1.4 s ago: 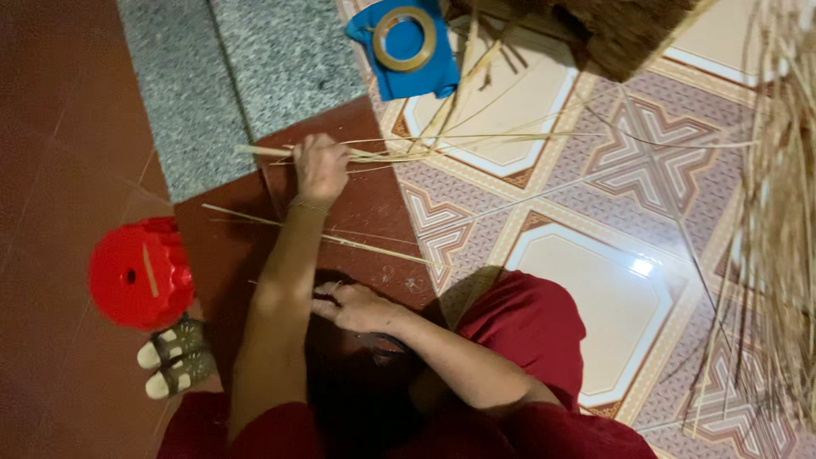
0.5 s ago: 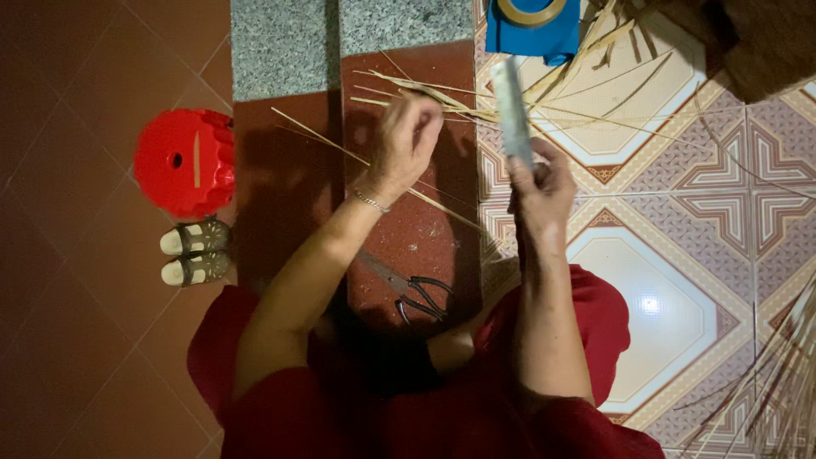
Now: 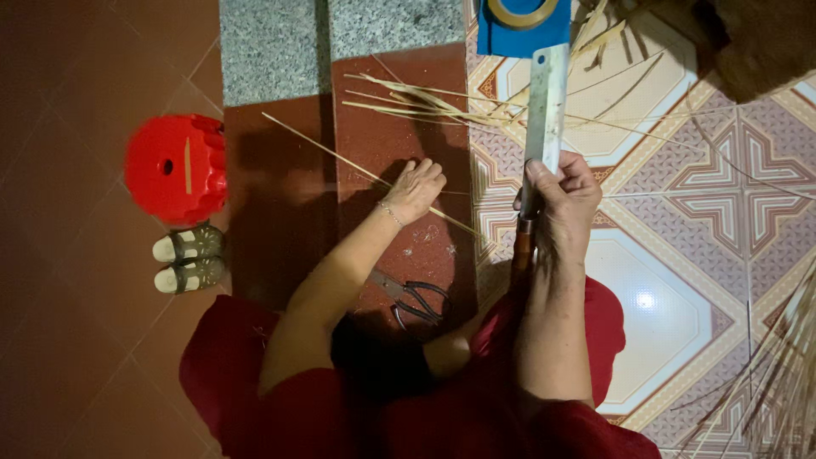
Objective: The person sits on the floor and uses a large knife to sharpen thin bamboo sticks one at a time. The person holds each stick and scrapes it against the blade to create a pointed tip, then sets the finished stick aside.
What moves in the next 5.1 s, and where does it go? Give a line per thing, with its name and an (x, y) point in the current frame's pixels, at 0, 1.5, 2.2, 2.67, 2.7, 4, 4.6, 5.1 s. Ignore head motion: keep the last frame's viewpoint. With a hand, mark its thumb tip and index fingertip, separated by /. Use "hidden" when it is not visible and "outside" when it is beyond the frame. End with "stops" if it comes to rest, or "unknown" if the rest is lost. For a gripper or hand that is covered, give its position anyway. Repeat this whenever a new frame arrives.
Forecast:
large knife with wooden handle: (535, 172) (436, 209) (431, 212) (455, 199) (460, 197) (399, 230) (429, 212) (460, 197)
thin bamboo stick: (389, 189) (298, 236) (298, 234) (306, 217) (303, 217) (326, 224) (318, 225) (297, 216)
left hand: (427, 187)/(440, 182) (370, 203)/(374, 201) (366, 211)/(372, 208) (341, 212)/(346, 208) (338, 211)/(344, 208) (371, 203)/(373, 210) (357, 211)/(367, 207) (337, 207)/(343, 200)
right hand: (533, 161)/(542, 157) (429, 189)/(435, 170) (421, 198)/(427, 181) (454, 185)/(464, 168) (457, 184)/(467, 167) (393, 218)/(393, 198) (428, 198)/(431, 178) (465, 183)/(475, 163)

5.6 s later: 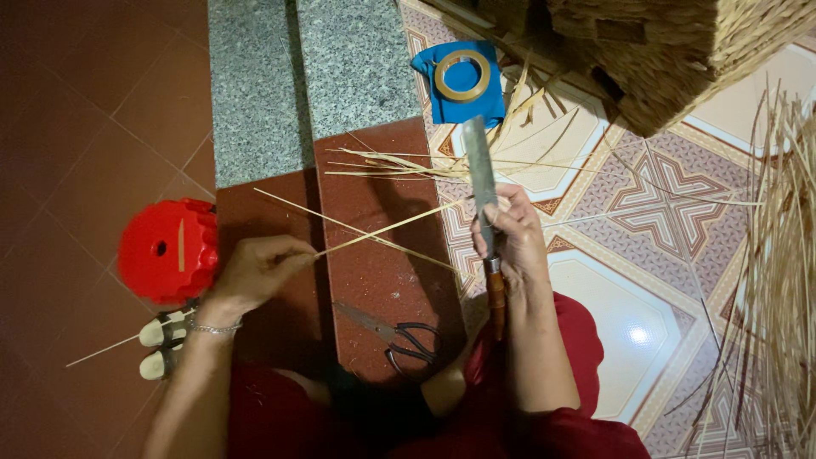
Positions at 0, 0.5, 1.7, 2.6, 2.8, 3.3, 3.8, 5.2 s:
large knife with wooden handle: (488, 223) (491, 216) (447, 227) (409, 254) (411, 251) (398, 257) (439, 235) (441, 244)
thin bamboo stick: (274, 273) (103, 197) (316, 231) (456, 174) (462, 177) (457, 182) (286, 273) (135, 198)
left hand: (307, 259)/(311, 253) (135, 206)/(132, 209) (342, 224)/(346, 220) (369, 256)/(370, 257) (359, 259)/(360, 262) (360, 258)/(363, 255) (328, 259)/(332, 257) (129, 196)/(124, 194)
right hand: (488, 204)/(491, 193) (492, 198)/(488, 178) (448, 224)/(439, 203) (405, 244)/(405, 224) (413, 241)/(414, 221) (395, 249)/(400, 229) (439, 223)/(447, 207) (455, 198)/(417, 235)

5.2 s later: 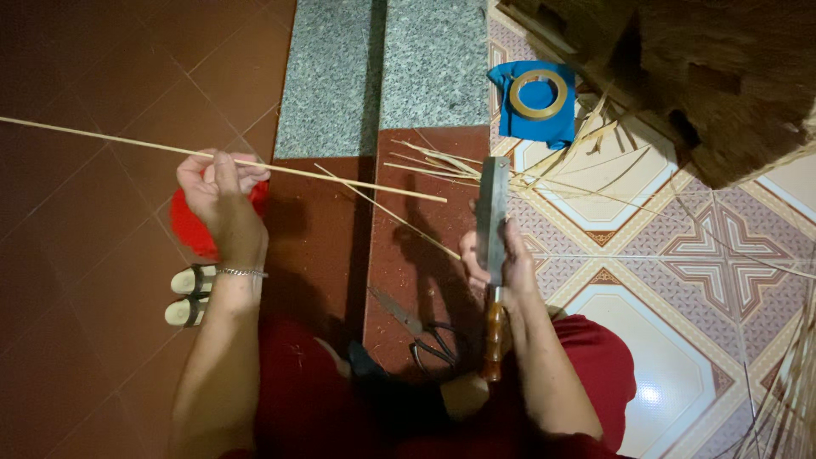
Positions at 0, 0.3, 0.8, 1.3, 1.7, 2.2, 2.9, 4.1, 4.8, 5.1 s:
large knife with wooden handle: (492, 261) (481, 263) (462, 276) (470, 279) (466, 284) stops
thin bamboo stick: (223, 158) (232, 157) (326, 213) (308, 229) (292, 242) (304, 240) (306, 241) (312, 250) (309, 265) (309, 264)
left hand: (219, 155)/(214, 152) (239, 153)/(236, 152) (392, 213)/(389, 205) (423, 234)/(420, 232) (424, 237)/(421, 235) (425, 241)/(422, 241) (426, 244)/(427, 244) stops
right hand: (516, 219)/(469, 247) (498, 236)/(470, 222) (477, 242)/(450, 278) (488, 245)/(439, 228) (485, 256)/(455, 300) (488, 254)/(462, 305) (488, 257)/(462, 307) (492, 251)/(442, 267) (492, 256)/(467, 308) (491, 258)/(465, 307)

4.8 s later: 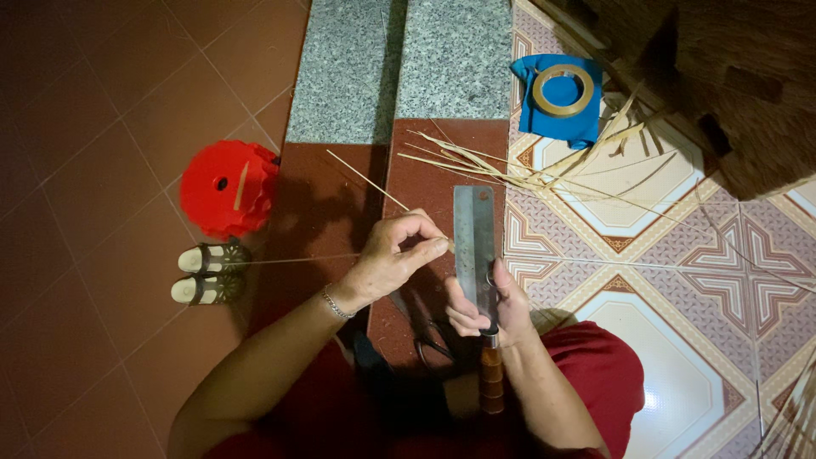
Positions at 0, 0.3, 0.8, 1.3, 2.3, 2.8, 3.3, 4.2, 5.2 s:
large knife with wooden handle: (481, 291) (480, 290) (479, 291) (477, 290) (477, 287) (472, 286) (477, 282) (477, 270) (482, 274)
thin bamboo stick: (319, 258) (319, 257) (320, 252) (320, 251) (312, 255) (319, 257) (315, 251) (300, 238) (317, 260)
left hand: (444, 245)/(443, 245) (445, 245)/(443, 245) (446, 247)/(442, 246) (445, 247)/(442, 244) (441, 245)/(437, 244) (440, 247)/(435, 245) (443, 237)/(436, 237) (451, 232)/(426, 228) (432, 246)/(430, 250)
right hand: (508, 260)/(478, 311) (508, 262)/(476, 309) (505, 261)/(475, 309) (501, 249)/(466, 296) (498, 249)/(445, 252) (494, 252)/(465, 300) (500, 240)/(457, 275) (503, 234)/(460, 253) (503, 235)/(470, 286)

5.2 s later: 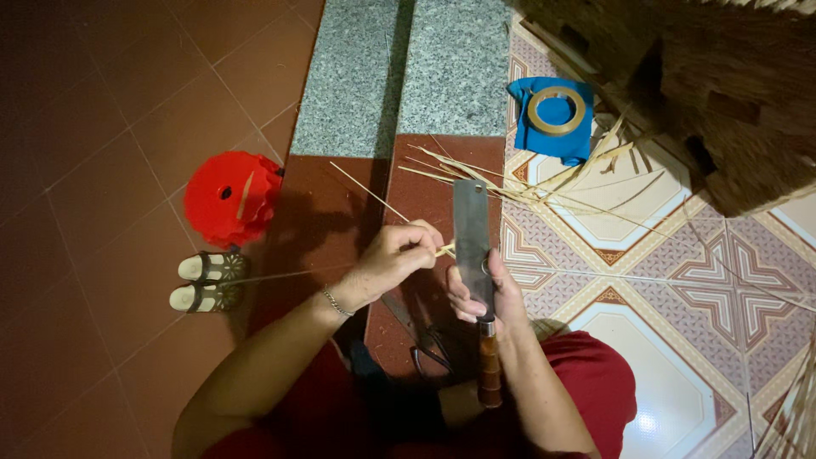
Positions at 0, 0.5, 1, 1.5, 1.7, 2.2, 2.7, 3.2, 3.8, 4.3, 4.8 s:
large knife with wooden handle: (479, 286) (488, 285) (497, 294) (463, 265) (465, 271) (478, 278) stops
thin bamboo stick: (321, 270) (326, 270) (337, 263) (329, 262) (315, 267) (312, 267) (355, 288) (382, 355) (394, 365) (425, 362) (426, 328)
left hand: (432, 259)/(430, 263) (428, 238)/(434, 243) (429, 265)/(431, 261) (431, 257)/(430, 252) (433, 259)/(430, 252) (432, 263)/(428, 258) (445, 311)/(446, 306) (445, 410)/(443, 401) (464, 436)/(463, 420) (464, 414)/(459, 396) (462, 358)/(462, 354)
right hand: (500, 249)/(468, 298) (511, 246)/(460, 245) (517, 266)/(461, 260) (444, 245)/(472, 222) (448, 255)/(469, 226) (482, 240)/(493, 231) (486, 309)/(473, 303) (518, 425)/(506, 440) outside (547, 358)/(538, 368) (560, 294)/(550, 304)

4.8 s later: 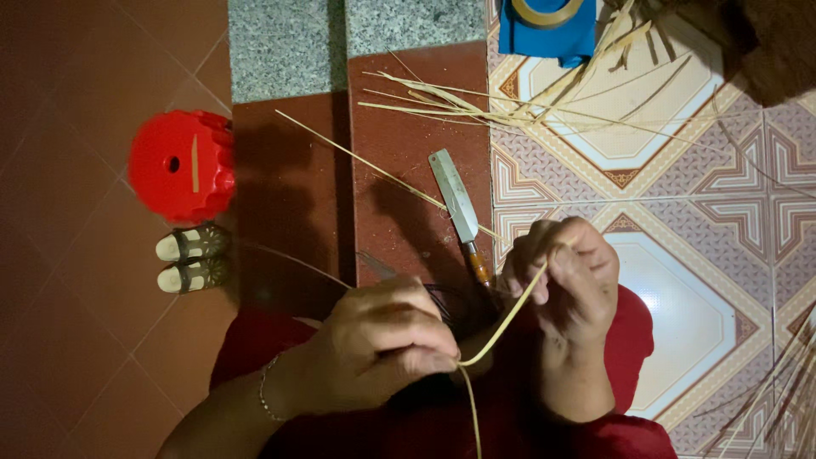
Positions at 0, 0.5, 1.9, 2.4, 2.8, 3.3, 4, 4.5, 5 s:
thin bamboo stick: (402, 321) (384, 293) (383, 235) (392, 218) (383, 198) (402, 210) (411, 207) (410, 189) (400, 178)
left hand: (447, 361)/(447, 354) (440, 330)/(431, 324) (438, 278)/(433, 269) (436, 243)/(434, 237) (424, 217)/(424, 214) (430, 213)/(427, 208) (437, 226)/(437, 216) (430, 201)/(432, 195) (417, 189)/(422, 184)
right hand: (564, 252)/(552, 263) (596, 286)/(550, 265) (511, 217)/(501, 230) (520, 173)/(512, 184) (536, 144)/(526, 161) (471, 225)/(469, 191) (469, 205)/(462, 212) (477, 162)/(470, 166) (479, 136)/(475, 141)

